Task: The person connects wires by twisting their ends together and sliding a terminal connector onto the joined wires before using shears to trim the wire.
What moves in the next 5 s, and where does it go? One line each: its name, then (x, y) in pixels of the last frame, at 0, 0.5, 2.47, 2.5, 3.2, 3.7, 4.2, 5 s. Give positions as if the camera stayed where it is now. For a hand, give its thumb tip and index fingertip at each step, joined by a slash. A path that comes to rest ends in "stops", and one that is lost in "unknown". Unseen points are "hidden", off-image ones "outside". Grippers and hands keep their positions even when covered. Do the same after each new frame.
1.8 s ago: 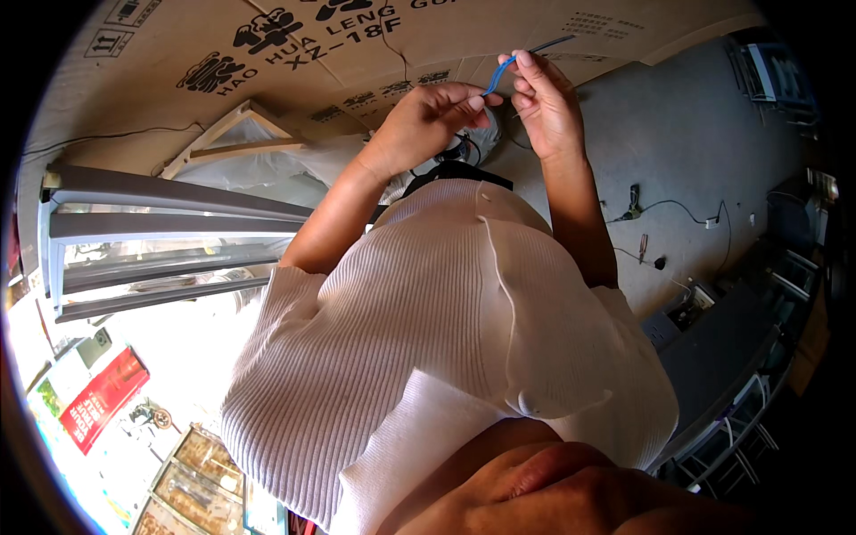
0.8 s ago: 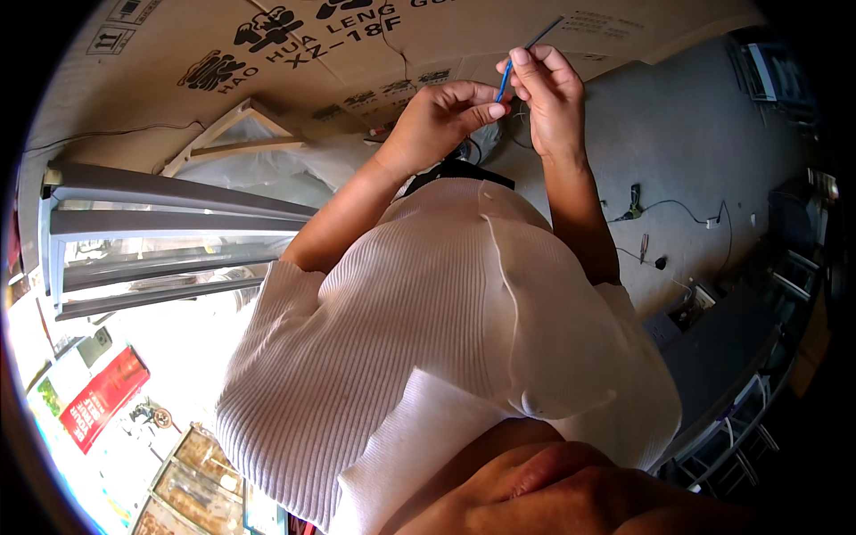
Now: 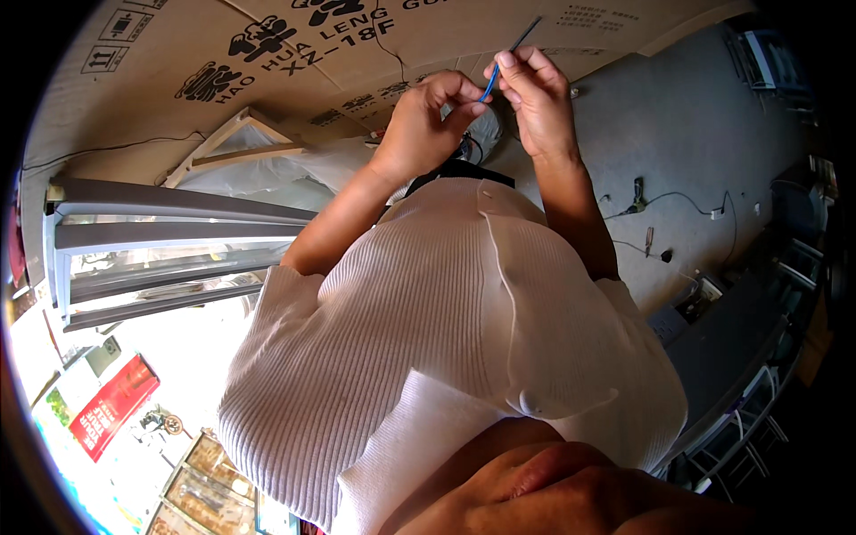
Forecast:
blue wires with black sleeve: (492, 80) (490, 77) (449, 66) (448, 66) (458, 67) (462, 64) (465, 64) (459, 48)
left hand: (483, 109)/(480, 101) (486, 91)/(494, 101) (421, 55)/(431, 55) (421, 55)/(431, 56) (429, 55)/(435, 53) unknown
right hand: (503, 57)/(501, 62) (500, 54)/(493, 60) (474, 76)/(467, 60) (475, 76)/(467, 61) (482, 78)/(482, 66) (487, 77)/(484, 63) (488, 72)/(486, 58) (503, 85)/(514, 45)

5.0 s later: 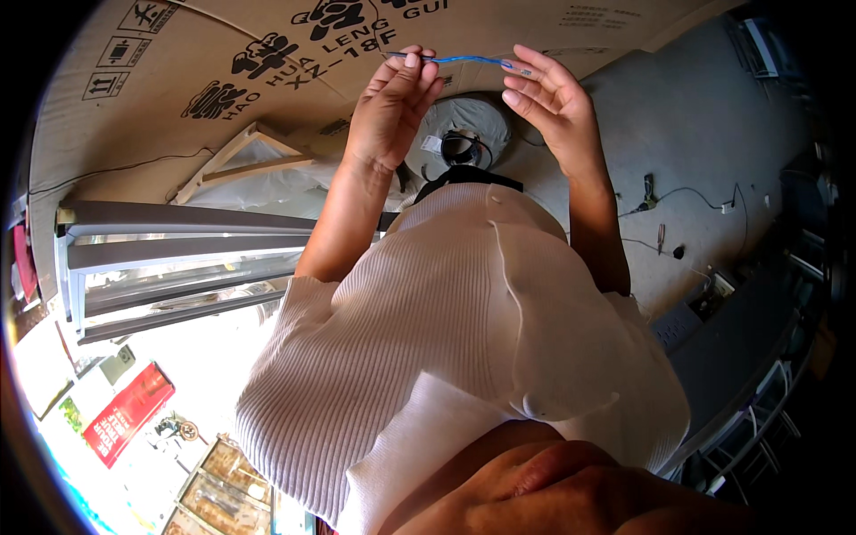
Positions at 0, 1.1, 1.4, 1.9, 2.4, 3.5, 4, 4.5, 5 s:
blue wires with black sleeve: (461, 59) (457, 66) (458, 70) (461, 75) (460, 69) (475, 74) (479, 76) (456, 79) (463, 77)
left hand: (406, 60)/(415, 53) (395, 58)/(395, 63) (399, 60)/(399, 65) (402, 62)/(404, 67) (399, 66)/(404, 61) (417, 72)/(425, 63) (462, 85)/(464, 76) (472, 92)/(470, 83) (473, 93)/(474, 87)
right hand: (508, 95)/(516, 53) (509, 90)/(504, 80) (513, 86)/(505, 81) (515, 89)/(507, 86) (509, 97)/(506, 87) (506, 100)/(507, 86) (504, 98)/(510, 92) (492, 102)/(494, 94) (493, 101)/(494, 101)

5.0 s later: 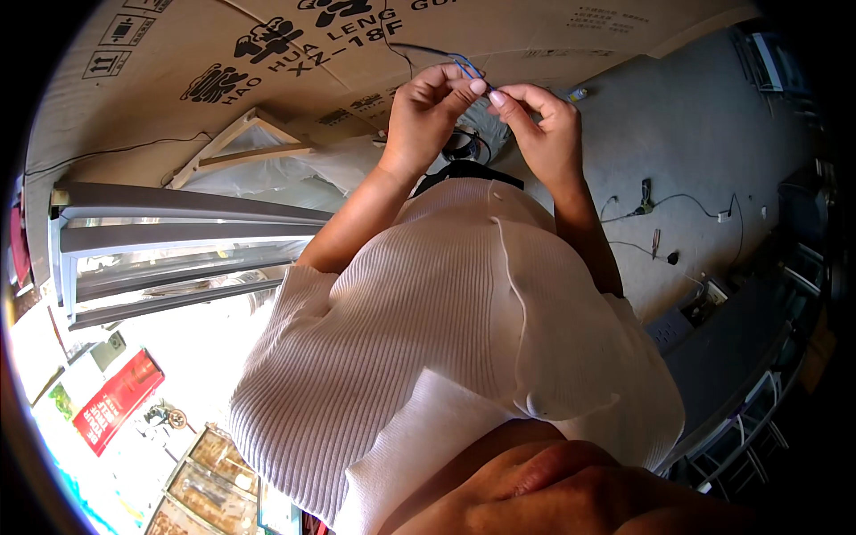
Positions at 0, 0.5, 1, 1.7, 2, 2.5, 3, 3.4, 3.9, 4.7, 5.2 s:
blue wires with black sleeve: (469, 70) (467, 69) (462, 85) (457, 82) (459, 79) (454, 73) (486, 97) (499, 102) (486, 103) (487, 91) (414, 18)
left hand: (479, 86)/(479, 81) (469, 84)/(474, 83) (446, 69)/(458, 66) (432, 62)/(444, 62) (439, 63)/(450, 60) (462, 87)/(467, 70) (490, 115)/(500, 111) (497, 118)/(513, 116) (477, 88)/(488, 88) (477, 100)/(483, 96) (431, 37)/(439, 36)
right hand: (498, 96)/(499, 95) (490, 96)/(485, 100) (494, 94)/(479, 102) (500, 97)/(486, 96) (490, 106)/(485, 102) (496, 99)/(487, 97) (524, 68)/(503, 58) (528, 65)/(513, 54) (525, 66)/(513, 56) (502, 82)/(495, 75) (557, 1)/outside

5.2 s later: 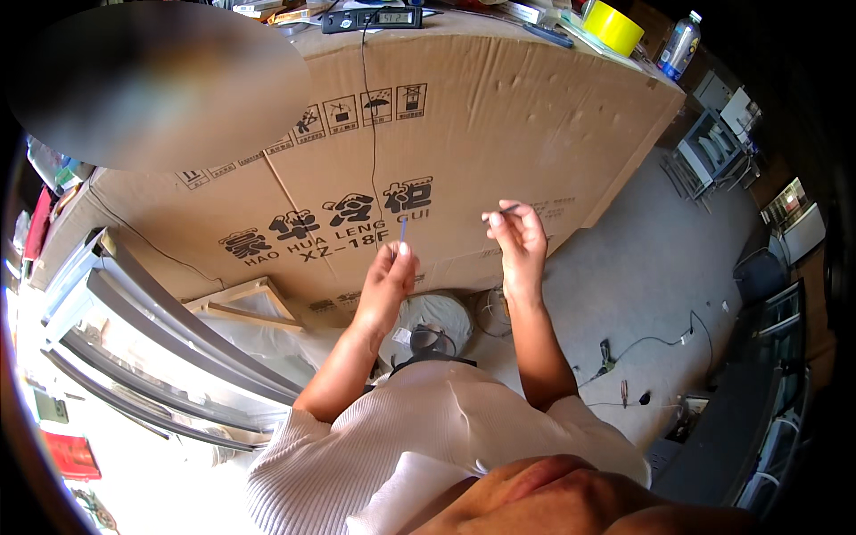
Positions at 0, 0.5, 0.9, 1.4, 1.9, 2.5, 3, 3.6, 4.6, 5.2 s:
blue wires with black sleeve: (403, 234) (377, 201) (331, 195) (311, 146) (293, 70) (275, 66) (270, 33) (280, 17) (321, 161) (439, 225)
blue-handled scissors: (538, 31) (538, 31) (545, 29) (518, 109) (390, 121) (347, 104) (332, 61) (328, 22) (474, 32) hidden
left hand: (413, 250)/(418, 249) (387, 209)/(390, 215) (353, 189)/(349, 188) (332, 142)/(326, 141) (315, 67)/(306, 69) (293, 66)/(284, 69) (281, 38)/(273, 42) (270, 29)/(262, 31) (345, 161)/(361, 166) (425, 229)/(449, 236)
right hand: (492, 217)/(493, 211) (531, 65)/(521, 55) (556, 32)/(553, 29) (538, 139)/(522, 131) (410, 138)/(427, 159) (355, 113)/(376, 135) (331, 49)/(354, 93) (331, 7)/(360, 55) (429, 78)/(416, 59) (454, 215)/(448, 204)

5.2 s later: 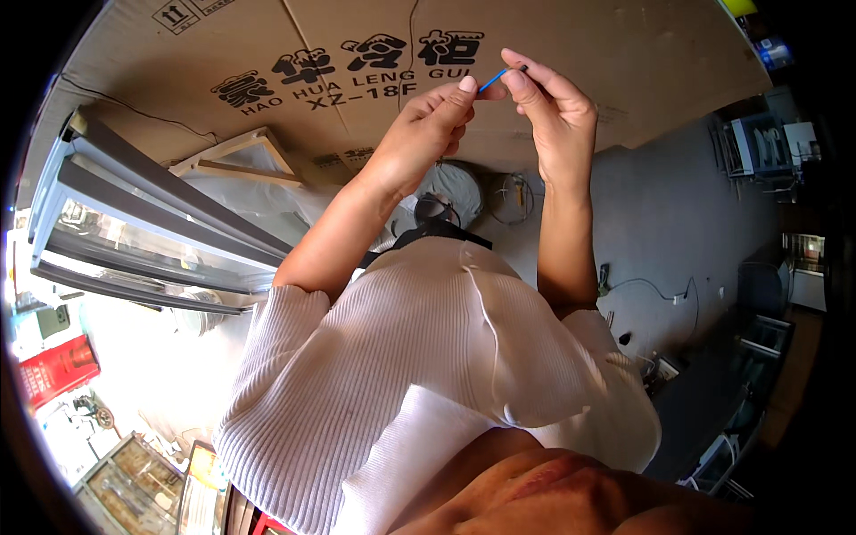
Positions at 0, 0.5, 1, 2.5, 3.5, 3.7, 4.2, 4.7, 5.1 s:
blue wires with black sleeve: (490, 82) (503, 99) (501, 99) (494, 112) (485, 118) (488, 113) stops
left hand: (471, 82)/(497, 98) (499, 106)/(495, 108) (494, 108)/(495, 100) (481, 124)/(485, 111) (474, 150)/(471, 120) (466, 135)/(472, 126) (472, 119)/(480, 114) stops
right hand: (514, 74)/(508, 59) (515, 95)/(509, 87) (541, 89)/(532, 87) (526, 94)/(518, 96) (533, 97)/(524, 98) (532, 97)/(522, 98) (506, 110)/(496, 108) stops

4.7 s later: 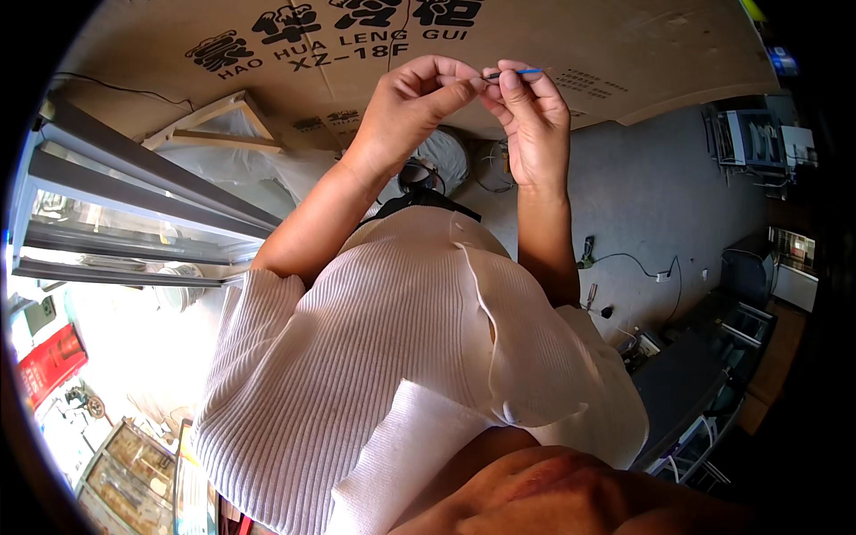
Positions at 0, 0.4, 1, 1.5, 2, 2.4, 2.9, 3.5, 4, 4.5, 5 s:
blue wires with black sleeve: (498, 75) (496, 76) (489, 77) (489, 78) (484, 81) stops
left hand: (470, 84)/(475, 78) (473, 88)/(476, 77) (467, 84)/(466, 73) (468, 85)/(468, 74) (465, 89)/(463, 80) (461, 89)/(459, 82) (463, 89)/(460, 80) (460, 93)/(457, 84) (453, 90)/(452, 78) (461, 93)/(454, 80) (463, 93)/(457, 85)
right hand: (508, 76)/(502, 68) (513, 76)/(507, 68) (509, 79)/(504, 69) (511, 77)/(504, 70) (505, 81)/(499, 74) (495, 84)/(493, 75) (499, 83)/(495, 75) (493, 82)/(494, 76) (488, 81)/(489, 76) (490, 80)/(488, 76) (494, 78)/(491, 75)

